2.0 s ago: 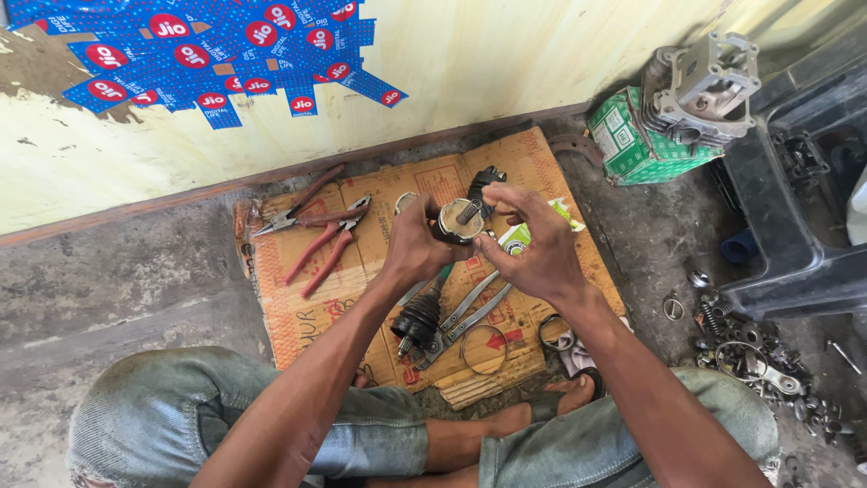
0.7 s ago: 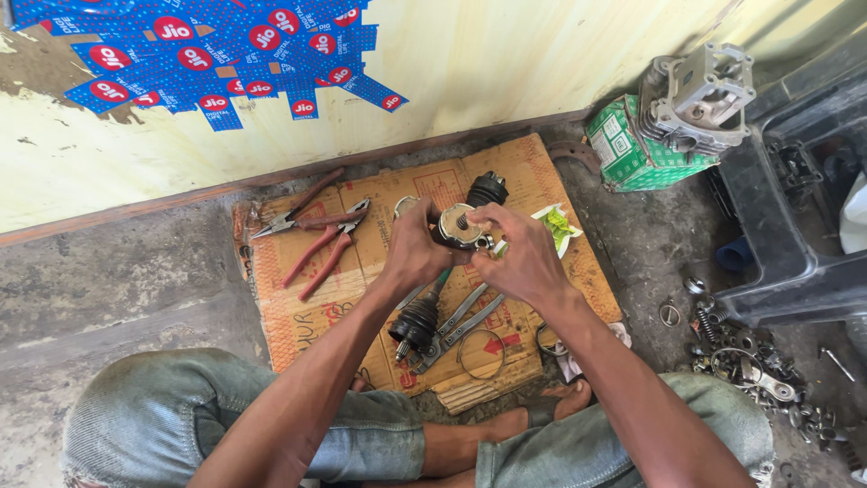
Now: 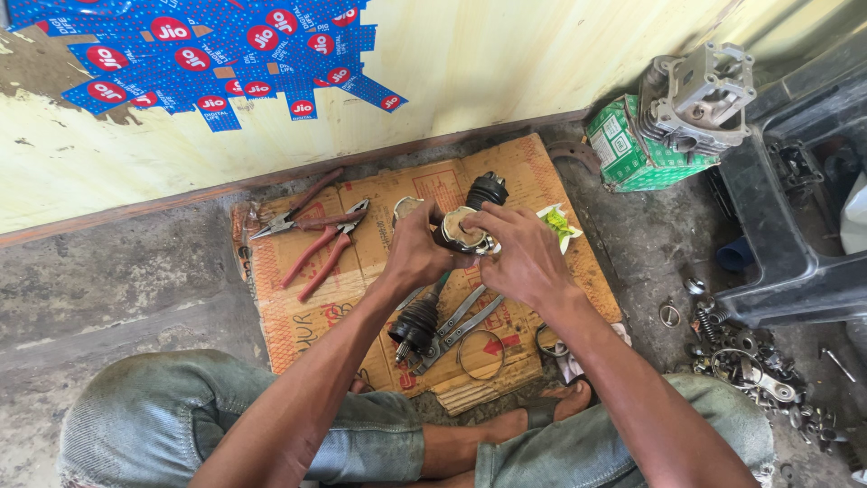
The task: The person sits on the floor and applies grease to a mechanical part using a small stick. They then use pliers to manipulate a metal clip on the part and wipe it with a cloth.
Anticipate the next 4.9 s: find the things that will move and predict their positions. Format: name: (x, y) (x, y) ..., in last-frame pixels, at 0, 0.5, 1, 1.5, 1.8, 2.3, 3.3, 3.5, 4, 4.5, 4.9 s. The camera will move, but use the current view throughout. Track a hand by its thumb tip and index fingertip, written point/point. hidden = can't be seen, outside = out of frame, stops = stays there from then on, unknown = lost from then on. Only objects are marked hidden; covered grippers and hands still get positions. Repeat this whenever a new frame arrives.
left hand: (473, 262)/(443, 228) (473, 263)/(444, 232) (472, 264)/(441, 231) (470, 268)/(440, 232) (468, 270)/(442, 235) (473, 268)/(440, 233) (480, 261)/(452, 224) (477, 260)/(452, 223) (483, 258)/(447, 225) (472, 243)/(436, 224) (477, 249)/(435, 225)
right hand: (487, 257)/(470, 221) (493, 256)/(476, 222) (493, 259)/(464, 231) (486, 262)/(461, 231) (477, 267)/(464, 236) (479, 256)/(464, 236) (515, 263)/(474, 202) (516, 259)/(472, 202) (497, 274)/(475, 183) (488, 279)/(449, 213) (498, 285)/(458, 235)

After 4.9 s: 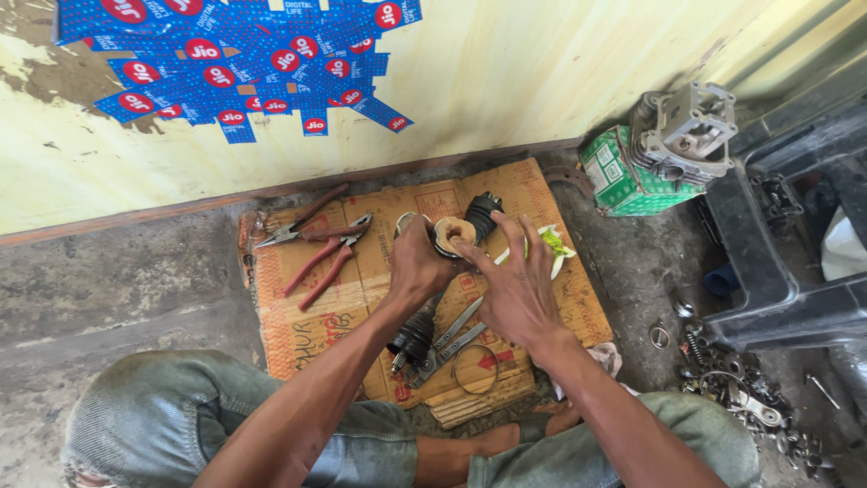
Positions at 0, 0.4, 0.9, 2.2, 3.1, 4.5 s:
right hand: (497, 298)/(460, 248) (501, 287)/(473, 224) (498, 264)/(463, 239) (521, 263)/(474, 243) (502, 284)/(489, 215) (506, 267)/(466, 206)

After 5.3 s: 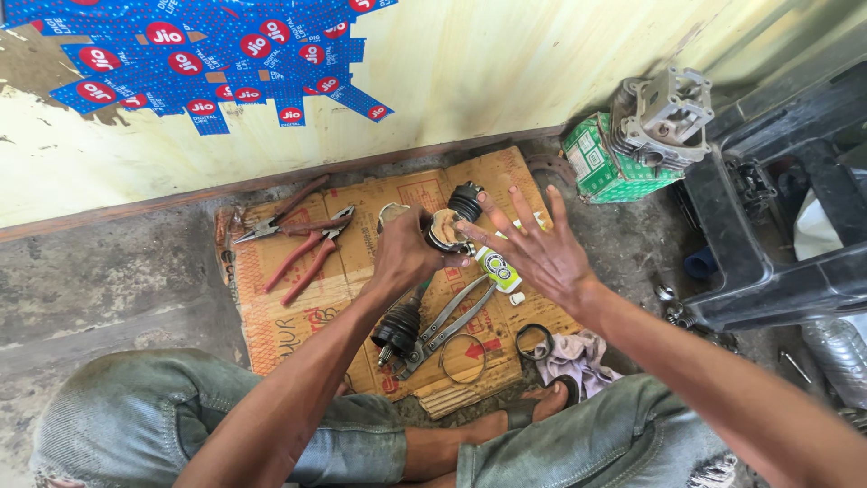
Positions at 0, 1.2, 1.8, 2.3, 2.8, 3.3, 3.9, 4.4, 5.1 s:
right hand: (514, 237)/(462, 225) (500, 275)/(463, 230) (476, 282)/(452, 213) (476, 288)/(442, 231) (488, 277)/(471, 211) (499, 256)/(449, 225) (491, 266)/(443, 228) (509, 247)/(451, 219) (506, 254)/(452, 207)

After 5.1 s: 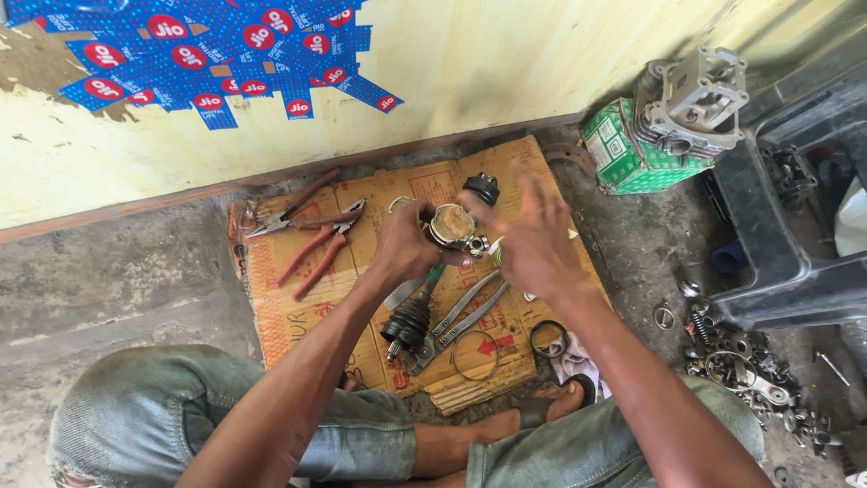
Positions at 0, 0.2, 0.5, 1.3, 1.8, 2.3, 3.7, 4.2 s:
left hand: (467, 265)/(434, 227) (465, 264)/(430, 229) (466, 259)/(431, 225) (472, 261)/(438, 228) (473, 264)/(439, 225) (472, 259)/(438, 222) (473, 251)/(439, 223) (475, 249)/(433, 223)
right hand: (518, 246)/(462, 198) (522, 247)/(472, 206) (506, 257)/(460, 206) (517, 260)/(483, 201) (511, 256)/(485, 194) (473, 310)/(467, 225) (492, 271)/(455, 217) (497, 262)/(470, 200)

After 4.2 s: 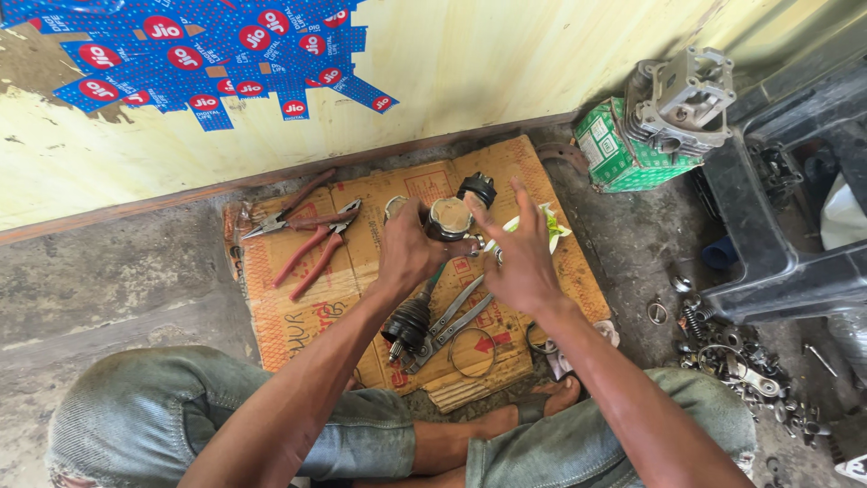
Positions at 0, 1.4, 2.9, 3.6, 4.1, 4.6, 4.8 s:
right hand: (493, 261)/(467, 200) (486, 285)/(479, 202) (472, 261)/(478, 180) (466, 255)/(463, 187) (474, 254)/(463, 208) (499, 252)/(484, 190) (474, 247)/(466, 196)

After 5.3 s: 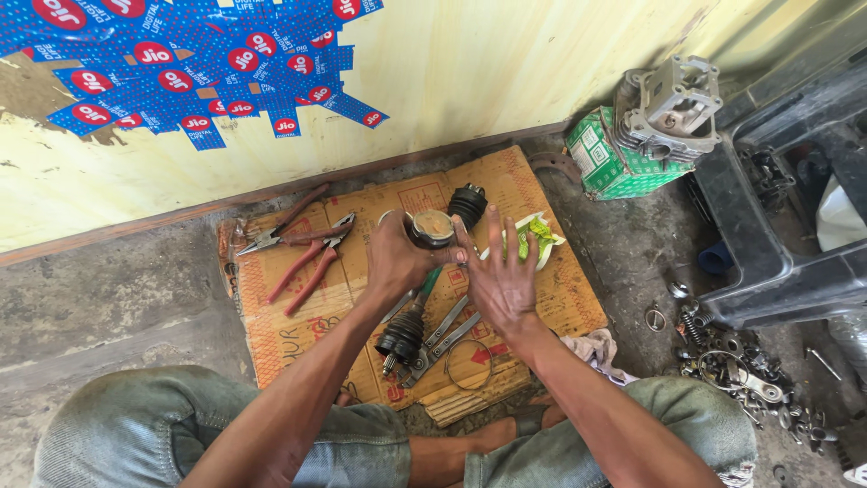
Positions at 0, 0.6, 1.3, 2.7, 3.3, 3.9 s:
left hand: (465, 258)/(411, 237) (456, 248)/(427, 226) (452, 256)/(430, 220) (444, 262)/(428, 222) (446, 258)/(433, 224) (443, 254)/(426, 222)
right hand: (475, 263)/(459, 219) (484, 279)/(465, 209) (536, 219)/(449, 220) (517, 241)/(458, 251) (457, 297)/(466, 203) (470, 278)/(473, 221)

